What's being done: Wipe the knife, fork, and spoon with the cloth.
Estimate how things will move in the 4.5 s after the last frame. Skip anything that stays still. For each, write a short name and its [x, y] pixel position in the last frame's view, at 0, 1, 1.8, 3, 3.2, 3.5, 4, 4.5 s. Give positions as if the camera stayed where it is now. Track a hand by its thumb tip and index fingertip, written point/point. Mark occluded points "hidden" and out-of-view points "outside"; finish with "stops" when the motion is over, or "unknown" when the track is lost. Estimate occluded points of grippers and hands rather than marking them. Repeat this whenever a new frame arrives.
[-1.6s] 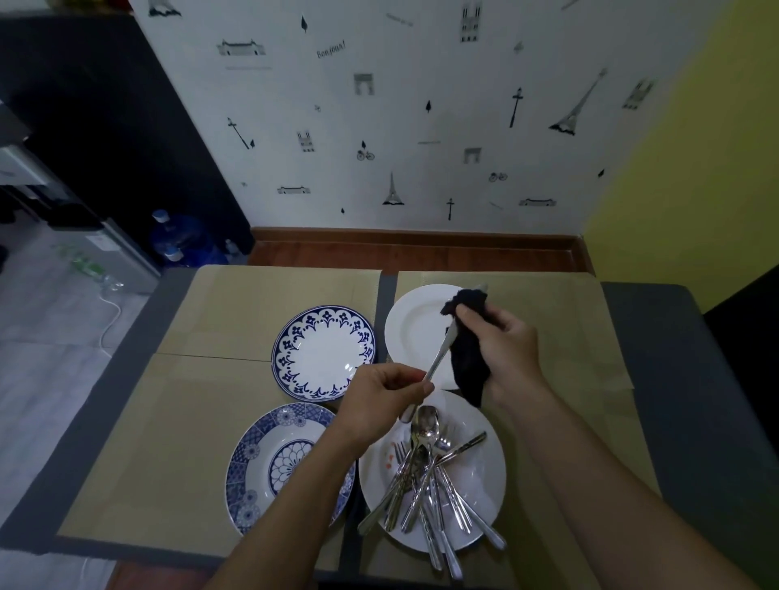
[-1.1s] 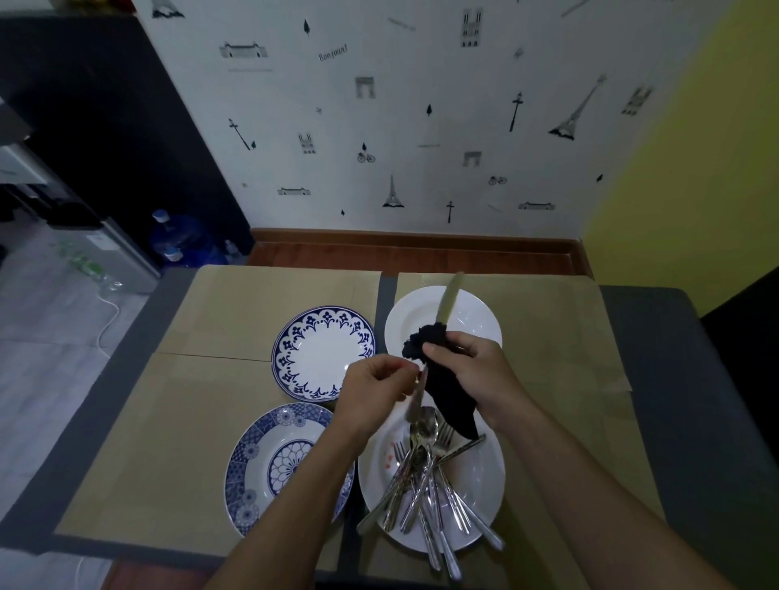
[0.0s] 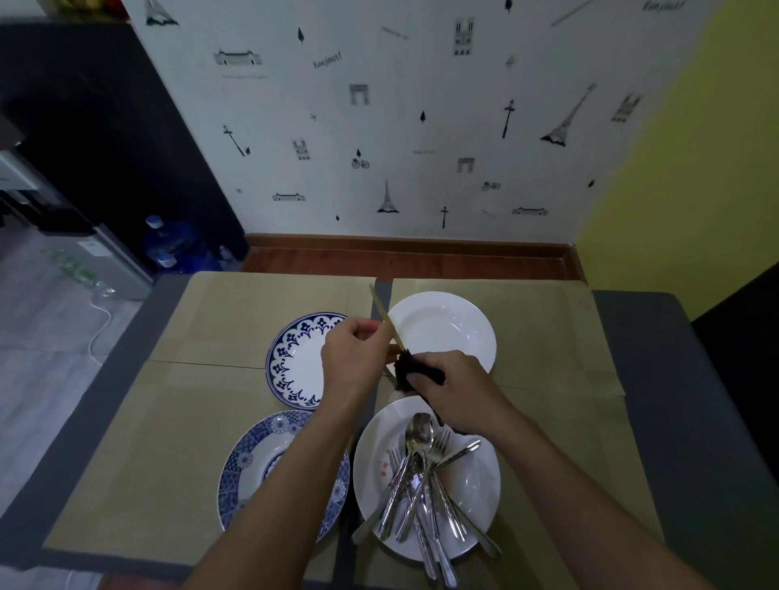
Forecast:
black cloth: [416, 371] [433, 406] [431, 379] [422, 361] [430, 385] [431, 373] [443, 354] [450, 352]
silver table knife: [400, 347] [388, 347] [412, 370] [406, 336] [408, 340] [412, 349] [426, 346] [432, 345]
left hand: [387, 329]/[387, 334] [373, 316]/[373, 318] [413, 324]/[410, 341] [398, 312]/[403, 321] [399, 300]/[405, 305] [408, 299]/[403, 321] [406, 309]/[407, 313] [432, 360]/[433, 357]
right hand: [412, 370]/[397, 364] [401, 392]/[401, 390] [399, 359]/[394, 352] [408, 356]/[405, 367] [409, 357]/[406, 373] [406, 353]/[400, 351] [427, 316]/[415, 312] [434, 318]/[427, 308]

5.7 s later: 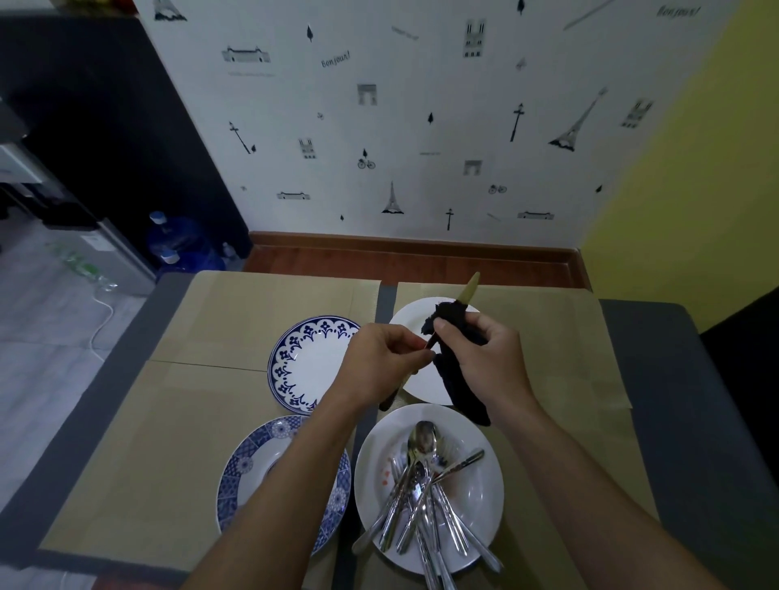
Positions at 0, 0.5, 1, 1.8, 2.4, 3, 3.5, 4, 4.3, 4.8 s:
black cloth: [454, 362] [455, 367] [466, 368] [419, 382] [430, 389] [478, 429] [490, 438] [480, 455] [475, 451] [495, 418]
silver table knife: [432, 341] [431, 350] [416, 369] [285, 365] [288, 369] [318, 383] stops
silver fork: [422, 496] [422, 496] [422, 496] [422, 496] [422, 496] [422, 496] [424, 495] [433, 446] [453, 436] [458, 441]
left hand: [430, 354]/[426, 352] [431, 362]/[426, 358] [404, 391]/[402, 387] [273, 392]/[279, 391] [283, 393]/[287, 388] [394, 434]/[387, 447] [430, 489]/[423, 491] [436, 447]/[436, 453] [452, 434]/[456, 437] [462, 437]/[463, 440]
right hand: [437, 319]/[437, 318] [436, 324]/[435, 329] [452, 324]/[452, 323] [407, 348]/[405, 344] [417, 354]/[415, 349] [459, 388]/[458, 385] [472, 396]/[471, 394] [457, 409]/[454, 413] [449, 411]/[452, 408] [478, 375]/[486, 371]

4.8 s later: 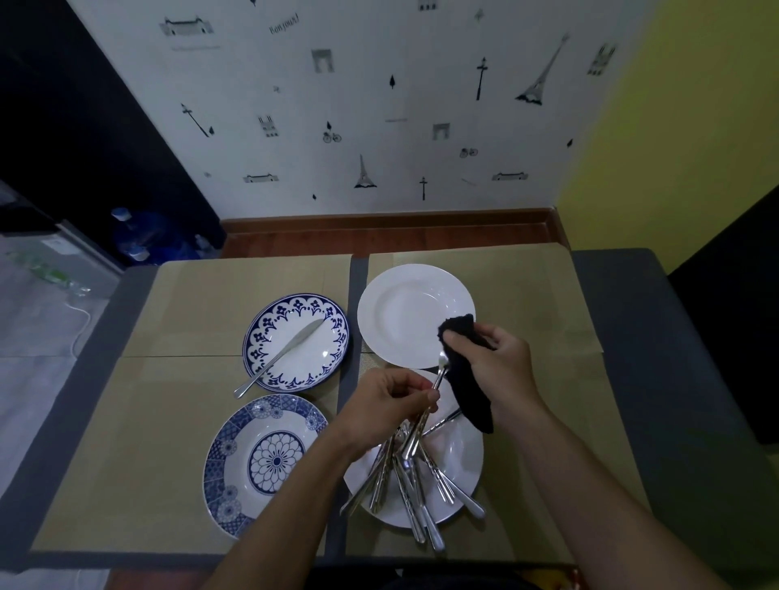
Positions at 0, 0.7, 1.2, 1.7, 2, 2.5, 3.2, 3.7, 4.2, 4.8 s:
black cloth: [465, 373] [448, 384] [441, 397] [444, 417] [472, 374] [456, 352] [473, 338] [448, 371] [443, 400] [460, 385]
silver fork: [430, 399] [424, 386] [427, 400] [396, 353] [415, 325] [452, 303] [456, 318] [443, 309] [406, 347] [379, 323]
left hand: [433, 394]/[435, 397] [427, 383]/[431, 385] [408, 326]/[412, 329] [358, 295]/[364, 295] [347, 307]/[348, 304] [416, 349]/[422, 345] [420, 362]/[421, 363] [418, 352]/[421, 356] [378, 305]/[384, 309] [358, 300]/[358, 301]
right hand: [446, 333]/[454, 329] [423, 348]/[427, 346] [409, 364]/[407, 365] [411, 392]/[409, 392] [450, 341]/[449, 342] [432, 315]/[436, 313] [465, 288]/[461, 294] [421, 335]/[420, 329] [408, 378]/[402, 368] [427, 355]/[427, 355]

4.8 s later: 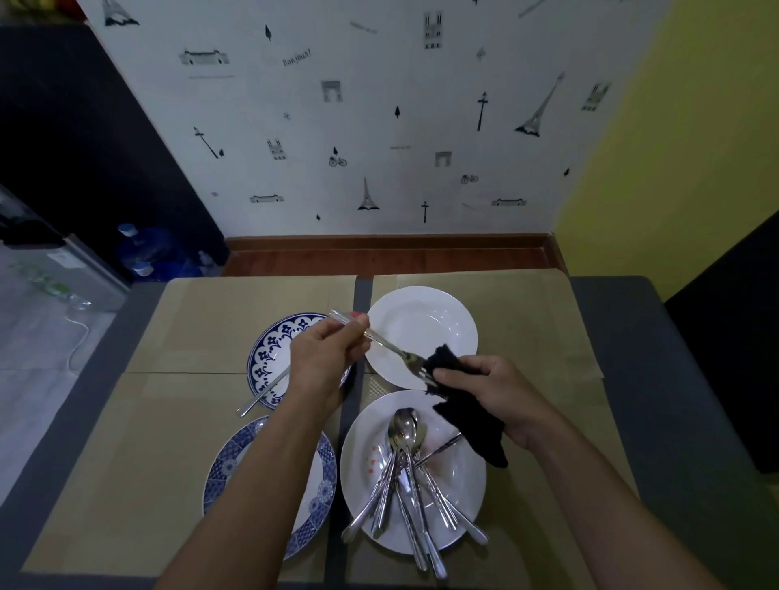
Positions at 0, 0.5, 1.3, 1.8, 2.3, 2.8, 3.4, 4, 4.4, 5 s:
black cloth: [465, 408] [471, 363] [426, 366] [408, 370] [419, 381] [448, 411] [461, 429] [464, 435] [469, 409] [460, 407]
silver fork: [388, 346] [423, 356] [304, 372] [278, 376] [288, 372] [293, 393] stops
silver spoon: [413, 467] [413, 467] [413, 467] [413, 467] [413, 467] [413, 467] [407, 471] [421, 414] [443, 420] [433, 413]
left hand: [366, 322]/[366, 323] [411, 365]/[415, 362] [318, 383]/[323, 387] [280, 396]/[284, 409] [304, 387]/[302, 388] [404, 449]/[395, 461] [416, 476]/[409, 487] [423, 420]/[428, 428] [443, 423]/[452, 428] [434, 414]/[440, 420]
right hand: [433, 377]/[432, 377] [463, 322]/[466, 320] [417, 330]/[418, 328] [395, 337]/[394, 333] [404, 345]/[401, 345] [424, 373]/[422, 376] [436, 389]/[436, 402] [442, 381]/[436, 404] [444, 365]/[452, 375] [432, 371]/[438, 369]

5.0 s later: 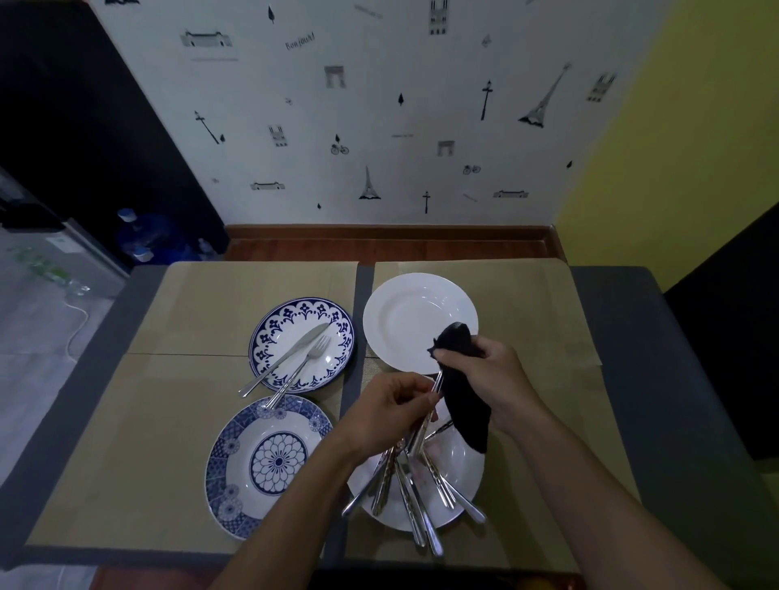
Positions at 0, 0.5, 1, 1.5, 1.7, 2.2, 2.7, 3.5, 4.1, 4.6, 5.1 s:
black cloth: [461, 388] [452, 391] [442, 398] [462, 394] [471, 391] [479, 356] [460, 377] [453, 381] [450, 380] [450, 382] [461, 394]
silver spoon: [435, 393] [428, 381] [431, 404] [417, 355] [421, 351] [448, 325] [454, 321] [452, 316] [447, 316] [442, 316] [410, 334]
left hand: [435, 393]/[441, 400] [428, 388]/[434, 397] [405, 339]/[414, 346] [368, 315]/[376, 320] [360, 316]/[367, 321] [395, 348]/[397, 349] [409, 348]/[411, 353] [416, 352]/[419, 363] [417, 348]/[428, 355] [422, 353]/[428, 358] [399, 311]/[401, 324]
right hand: [434, 352]/[439, 350] [423, 355]/[421, 359] [406, 369]/[405, 376] [428, 369]/[426, 371] [440, 361]/[437, 367] [465, 313]/[464, 317] [427, 337]/[428, 344] [430, 325]/[423, 354] [432, 331]/[426, 350] [431, 337]/[425, 348] [429, 364]/[426, 363]

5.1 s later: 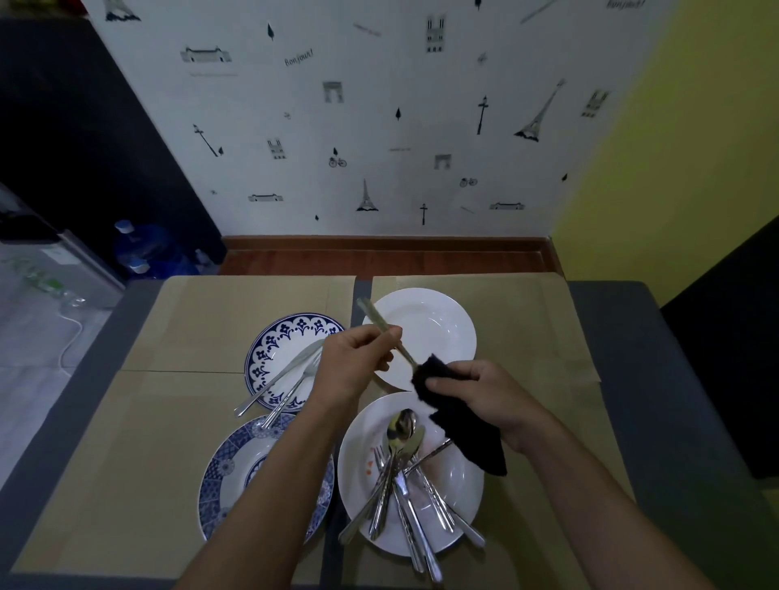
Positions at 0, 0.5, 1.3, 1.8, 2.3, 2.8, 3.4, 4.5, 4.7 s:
black cloth: [460, 416] [471, 371] [400, 388] [394, 382] [404, 381] [443, 397] [474, 430] [462, 431] [459, 427]
silver spoon: [408, 355] [439, 351] [310, 353] [280, 382] [284, 383] [295, 378] stops
silver spoon: [391, 468] [391, 468] [391, 468] [391, 468] [391, 468] [391, 468] [391, 466] [407, 409] [426, 407]
left hand: [397, 331]/[399, 344] [417, 368]/[418, 360] [308, 367]/[307, 365] [276, 388]/[276, 392] [273, 391]/[273, 398] [336, 406]/[333, 412] [397, 466]/[387, 475] [411, 407]/[416, 415] [431, 409]/[435, 413]
right hand: [428, 385]/[424, 383] [462, 329]/[463, 329] [379, 349]/[379, 345] [375, 346]/[375, 341] [386, 343]/[384, 340] [423, 356]/[425, 355] [449, 388]/[453, 384] [441, 379]/[437, 389] [433, 378]/[435, 390]

